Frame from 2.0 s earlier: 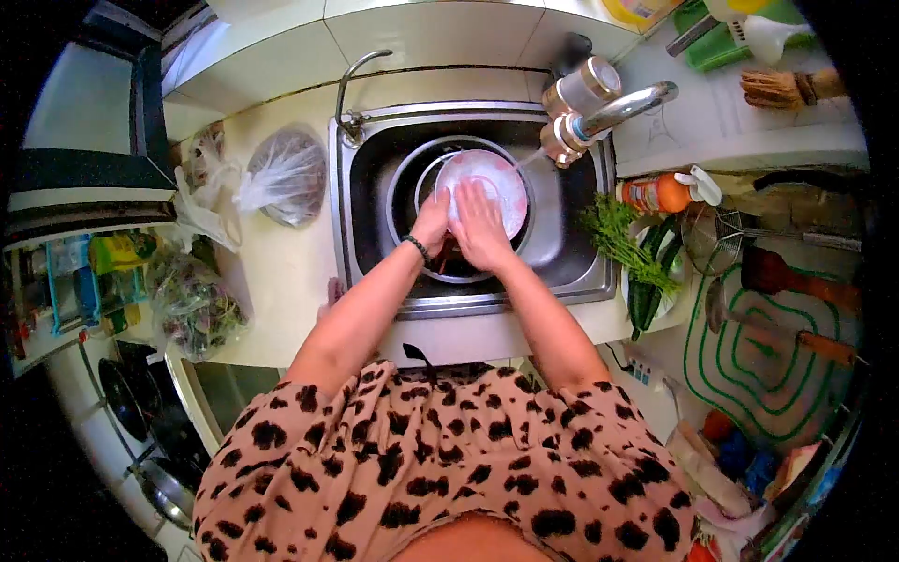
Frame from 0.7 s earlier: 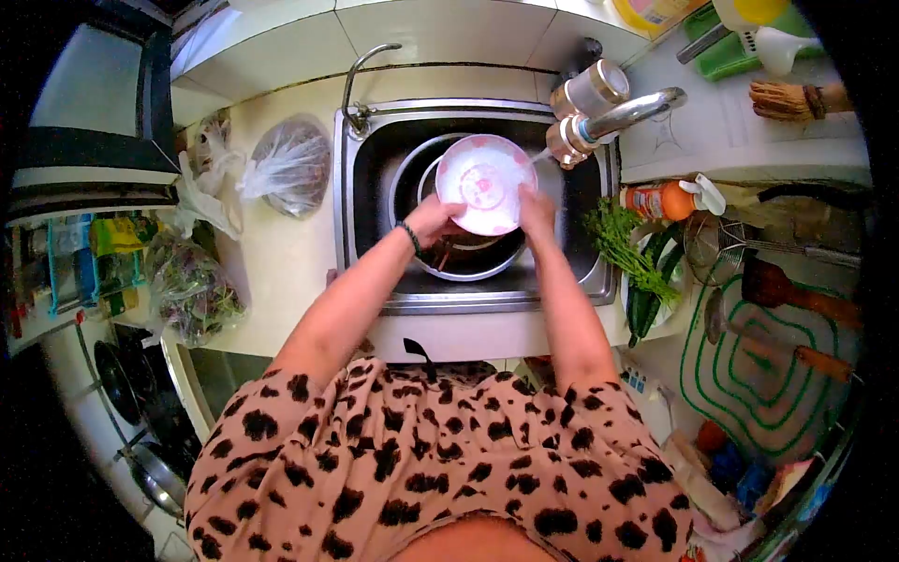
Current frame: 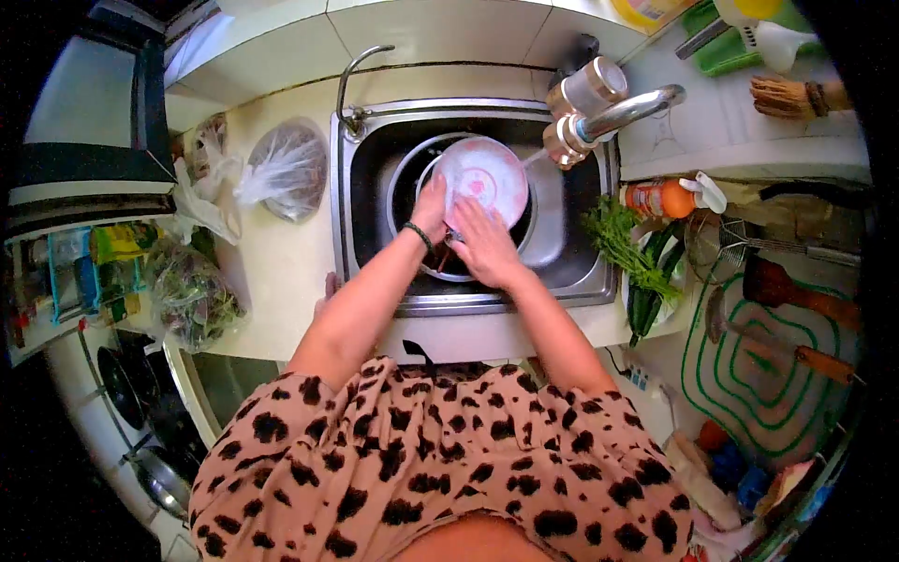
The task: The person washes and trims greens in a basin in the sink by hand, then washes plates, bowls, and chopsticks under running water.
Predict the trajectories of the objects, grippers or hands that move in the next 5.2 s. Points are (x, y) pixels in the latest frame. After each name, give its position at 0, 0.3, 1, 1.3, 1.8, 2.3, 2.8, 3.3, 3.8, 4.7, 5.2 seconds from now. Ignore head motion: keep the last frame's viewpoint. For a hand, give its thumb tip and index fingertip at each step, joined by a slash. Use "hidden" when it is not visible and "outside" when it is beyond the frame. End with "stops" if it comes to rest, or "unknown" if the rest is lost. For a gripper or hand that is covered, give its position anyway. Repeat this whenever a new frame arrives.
white plate with pink pattern: (480, 184) (489, 193) (494, 197) (466, 193) (483, 172) (473, 187) (475, 186) (513, 172) (469, 180) (459, 229) (414, 254)
left hand: (441, 175)/(457, 174) (449, 177)/(467, 182) (467, 198)/(473, 190) (432, 185)/(439, 168) (443, 181)/(439, 162) (441, 171)/(448, 160) (437, 183)/(449, 180) (478, 157)/(502, 162) (454, 195)/(456, 178) (417, 239)/(433, 225) (359, 237)/(357, 211)
right hand: (455, 245)/(460, 204) (463, 244)/(463, 204) (569, 158)/(576, 122) (510, 209)/(527, 172) (501, 188)/(490, 174) (499, 160)/(493, 147) (586, 136)/(571, 135) (586, 111)/(570, 111) (501, 226)/(502, 207) (503, 217)/(494, 200) (473, 232)/(465, 207)

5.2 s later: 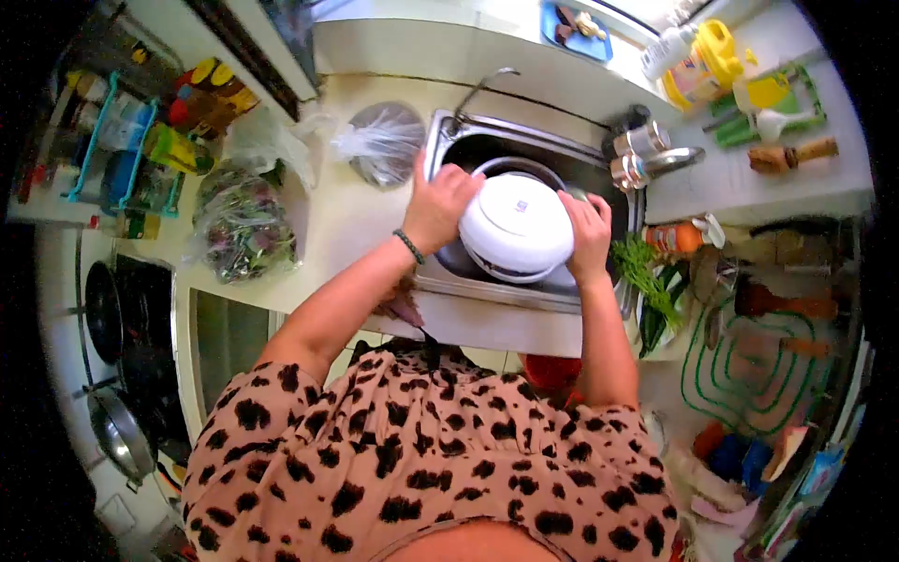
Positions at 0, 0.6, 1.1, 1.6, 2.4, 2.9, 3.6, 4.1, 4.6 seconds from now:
white plate with pink pattern: (517, 222) (465, 181) (258, 367) (241, 342) hidden hidden hidden hidden hidden
left hand: (471, 200)/(481, 177) (422, 194)/(427, 191) (253, 389)/(265, 381) (239, 360)/(247, 358) (246, 250)/(251, 247) (254, 229)/(259, 228) (259, 242)/(266, 243) (244, 322)/(253, 324) (453, 243)/(458, 243)
right hand: (565, 215)/(565, 194) (552, 188)/(534, 183) (336, 372)/(338, 366) (239, 278)/(234, 266) (289, 332)/(283, 320) (354, 390)/(356, 382) (359, 385)/(356, 377) (404, 357)/(398, 349) (506, 223)/(504, 226)

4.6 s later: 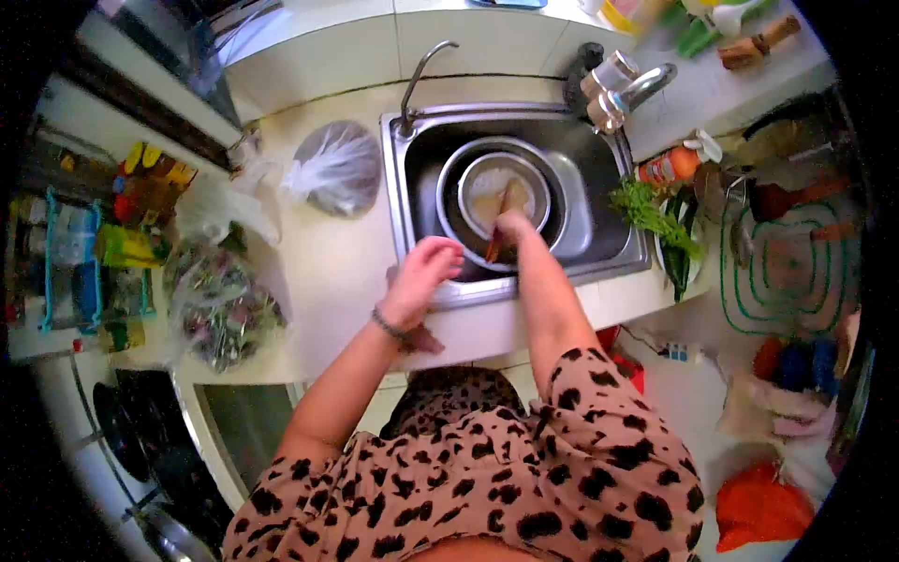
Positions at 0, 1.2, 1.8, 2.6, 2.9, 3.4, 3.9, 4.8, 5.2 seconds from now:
brown wooden chopsticks: (499, 222) (496, 208) (502, 231) (546, 180) (543, 179) (539, 195) (538, 207) (536, 228) (537, 213)
left hand: (447, 249)/(453, 248) (496, 221)/(506, 230) (511, 235)/(513, 242) (565, 149)/(575, 161) (564, 156)/(571, 163) (556, 166)/(556, 172) (564, 108)/(569, 127) (574, 124)/(554, 122) (565, 119)/(552, 120)
right hand: (492, 211)/(491, 215) (488, 211)/(481, 219) (494, 193)/(489, 192) (608, 103)/(583, 104) (605, 107)/(582, 109) (569, 132)/(571, 139) (581, 115)/(564, 111) (548, 118)/(539, 123) (563, 114)/(542, 116)

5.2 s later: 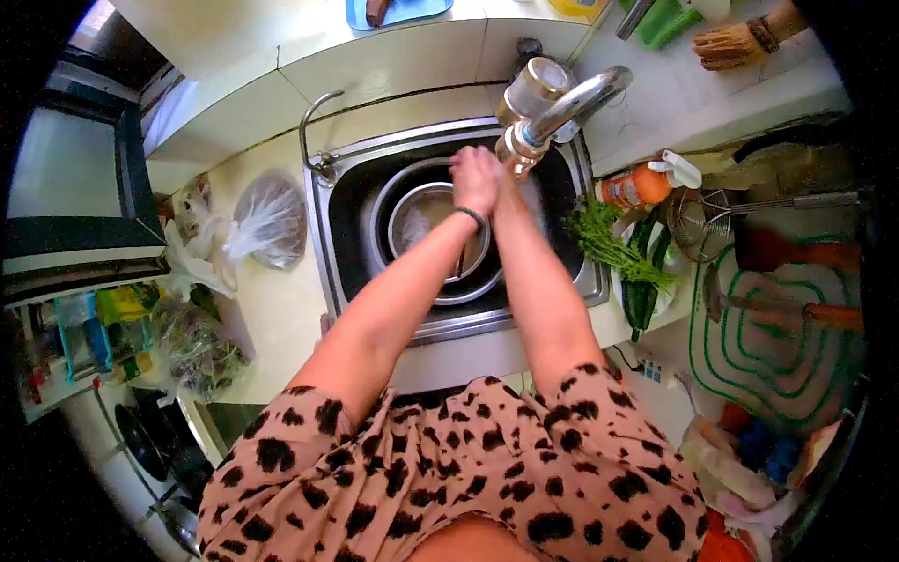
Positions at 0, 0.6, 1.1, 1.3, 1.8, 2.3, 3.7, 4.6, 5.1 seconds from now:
brown wooden chopsticks: (461, 256) (494, 194) (459, 168) (448, 155) (467, 200) (504, 187) hidden hidden hidden
left hand: (488, 148)/(479, 145) (493, 154)/(497, 163) (432, 118)/(448, 130) (426, 128)/(444, 136) (465, 206)/(464, 202) (482, 198)/(486, 193) (401, 262)/(396, 258) (414, 253)/(415, 251) (415, 250)/(409, 245)
right hand: (490, 137)/(467, 141) (494, 199)/(489, 204) (477, 195)/(475, 209) (481, 185)/(478, 202) (494, 166)/(485, 169) (527, 156)/(527, 155) unknown

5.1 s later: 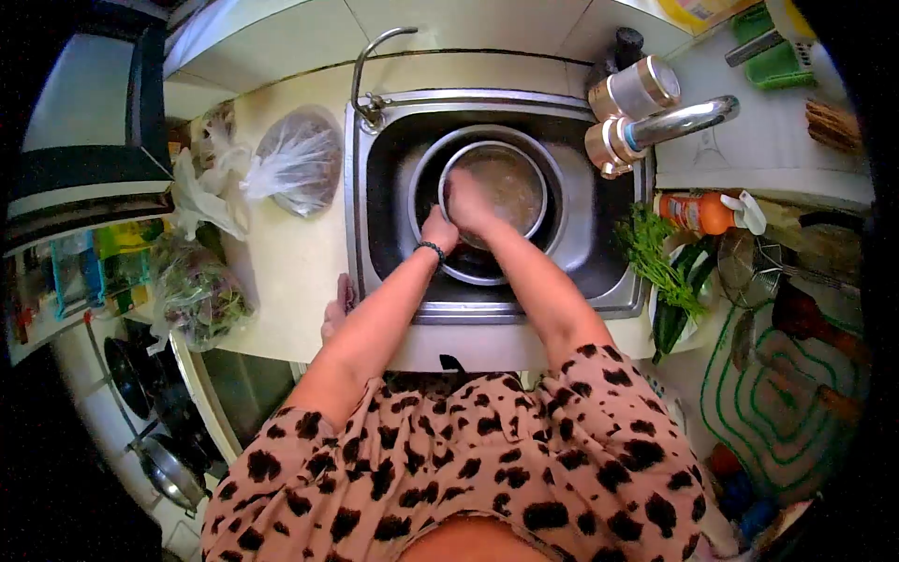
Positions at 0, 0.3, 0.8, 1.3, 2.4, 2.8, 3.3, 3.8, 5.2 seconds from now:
small steel bowl: (493, 194) (494, 201) (494, 200) (497, 197) (501, 197) (493, 198) (499, 207) stops
left hand: (454, 219)/(447, 212) (450, 221)/(447, 213) (450, 213)/(443, 208) (448, 192)/(440, 186) (460, 206)/(454, 207) (451, 186)/(446, 181) (461, 205)/(446, 196) (465, 220)/(452, 215) (456, 204)/(454, 198)
right hand: (459, 190)/(460, 186) (516, 201)/(516, 198) (509, 254)/(514, 222) (514, 256)/(518, 217) (522, 252)/(513, 221) (488, 262)/(490, 231) (464, 259)/(471, 230) (459, 247)/(466, 224) (491, 262)/(493, 238)

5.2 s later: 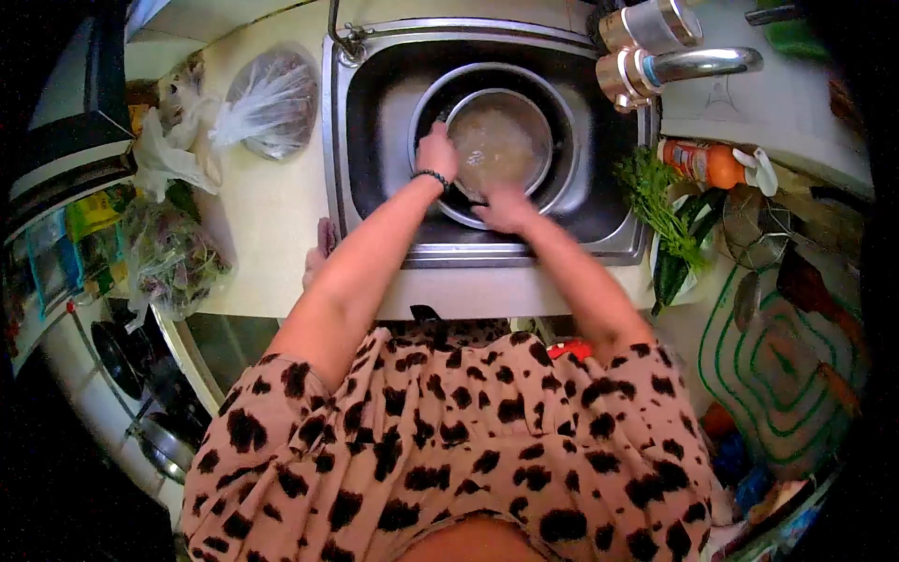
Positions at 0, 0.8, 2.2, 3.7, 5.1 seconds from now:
right hand: (484, 202)/(485, 177) (459, 168)/(450, 149) (477, 188)/(482, 189) (469, 189)/(469, 183) (523, 156)/(521, 145)

